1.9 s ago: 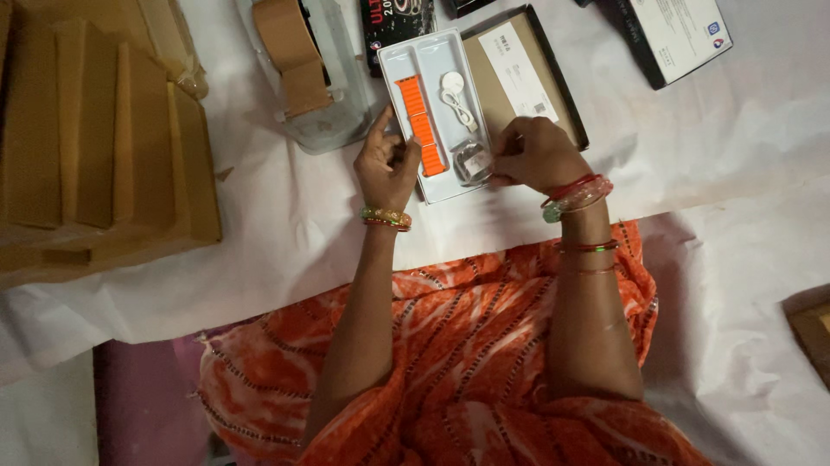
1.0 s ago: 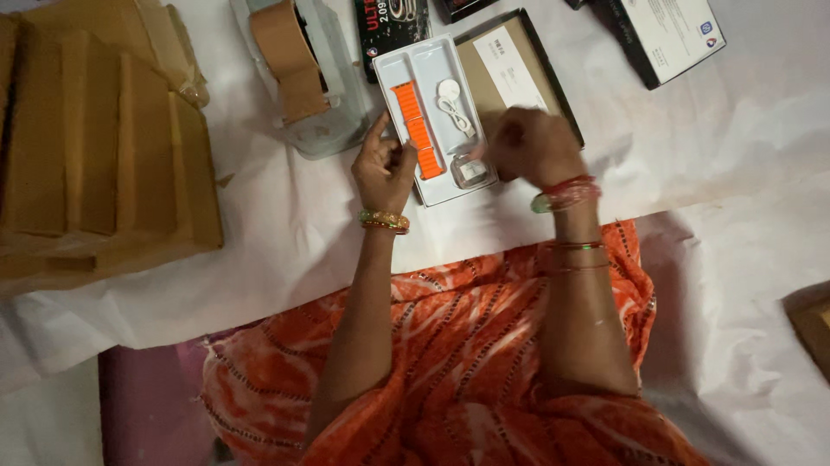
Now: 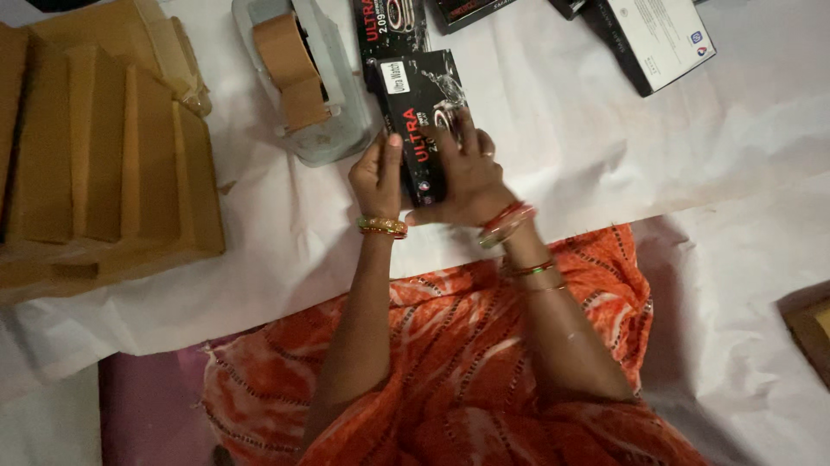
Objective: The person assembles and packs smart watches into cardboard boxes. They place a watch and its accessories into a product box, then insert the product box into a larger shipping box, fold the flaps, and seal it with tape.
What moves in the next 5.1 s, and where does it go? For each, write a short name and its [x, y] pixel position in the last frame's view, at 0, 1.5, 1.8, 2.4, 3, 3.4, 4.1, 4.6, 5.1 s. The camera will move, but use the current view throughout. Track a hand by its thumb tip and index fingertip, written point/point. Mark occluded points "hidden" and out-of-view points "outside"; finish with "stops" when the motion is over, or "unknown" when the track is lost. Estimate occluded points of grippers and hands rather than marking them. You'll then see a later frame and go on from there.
black smart watch box with white sticker: [432, 126] [764, 170] stops
black Ultra smart watch box: [654, 39] [654, 39] [596, 16] [423, 135] [432, 122] [437, 120] [435, 122] [432, 130] [443, 122]
left hand: [397, 140]/[391, 123] [403, 149]/[388, 121] [402, 145]/[387, 118] [419, 141]/[411, 138] [424, 142]/[418, 129] [430, 132]/[432, 132] [422, 130]/[418, 115] [412, 120]/[417, 119] [429, 130]/[424, 123]
right hand: [413, 221]/[427, 129] [590, 62]/outside [569, 51]/[614, 14] [452, 143]/[468, 112] [439, 168]/[449, 106] [449, 162]/[454, 102] [449, 158]/[452, 109] [446, 164]/[449, 108] [439, 130]/[463, 95]

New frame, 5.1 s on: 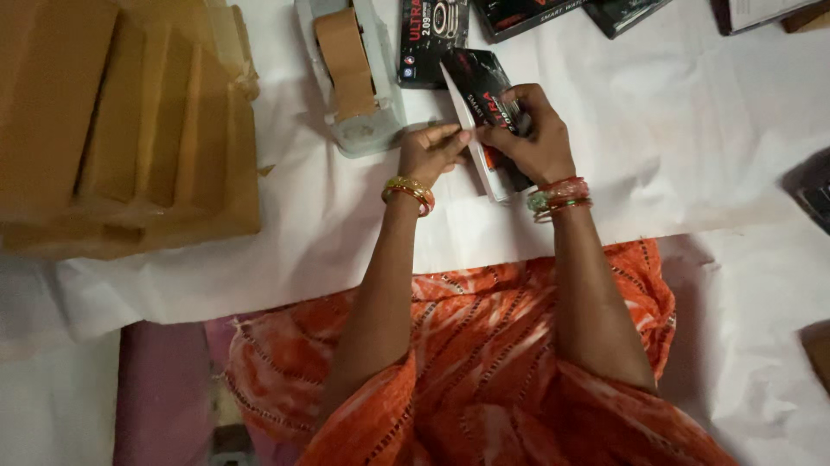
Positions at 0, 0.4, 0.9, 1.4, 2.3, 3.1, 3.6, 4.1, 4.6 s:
black Ultra smart watch box: [488, 124] [487, 143] [487, 164] [494, 172] [506, 181] [475, 164] [484, 165] [491, 159] [483, 163]
left hand: [466, 136]/[460, 131] [460, 127]/[445, 117] [468, 158]/[449, 96] [470, 146]/[446, 95] [488, 155]/[468, 101] [437, 126]/[456, 124] [447, 149]/[436, 108] [465, 140]/[443, 112] [424, 136]/[415, 125]
right hand: [481, 133]/[505, 103] [483, 166]/[493, 114] [470, 170]/[471, 113] [477, 162]/[469, 108] [480, 132]/[489, 94] [477, 139]/[492, 90] [517, 200]/[502, 138] [586, 100]/[569, 73] [564, 180]/[566, 178]

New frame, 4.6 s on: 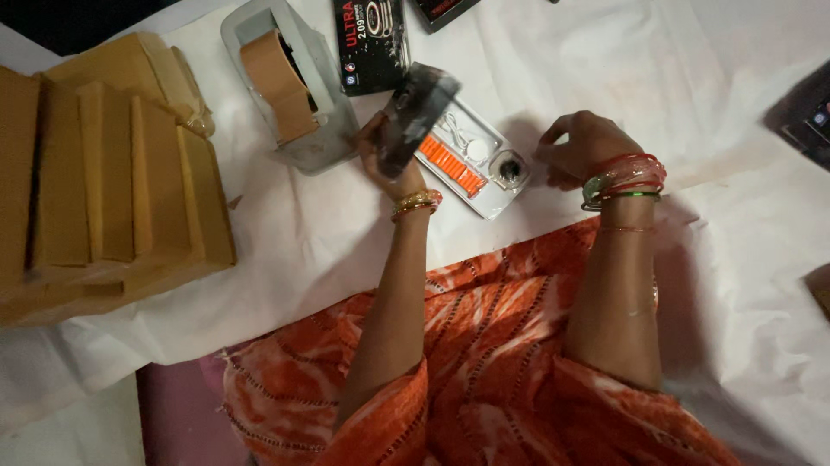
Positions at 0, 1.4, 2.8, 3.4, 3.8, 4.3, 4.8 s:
left hand: [389, 127]/[379, 117] [387, 135]/[372, 125] [391, 136]/[375, 130] [378, 142]/[372, 134] [375, 144]/[371, 132] [374, 146]/[370, 137] [424, 142]/[391, 116]
right hand: [539, 152]/[543, 148] [534, 162]/[501, 119] [533, 115]/[543, 105] [553, 111]/[551, 108] [552, 113]/[550, 109] [552, 113]/[550, 109] [566, 58]/[535, 103]

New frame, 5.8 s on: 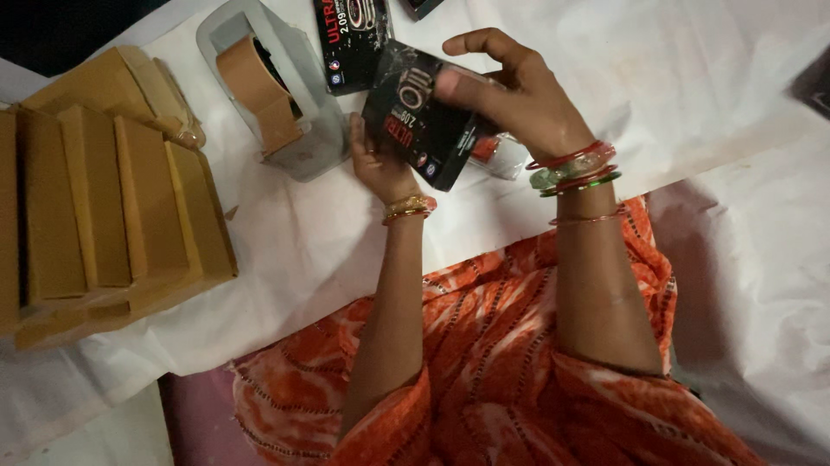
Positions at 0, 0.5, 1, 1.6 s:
black Ultra smart watch box: [438, 116] [461, 99] [460, 110] [443, 105]
left hand: [377, 133]/[351, 111] [413, 127]/[374, 101] [417, 128]/[368, 90] [432, 118]/[356, 102]
right hand: [452, 95]/[450, 56] [541, 65]/[512, 43] [537, 89]/[525, 79] [531, 103]/[529, 91]

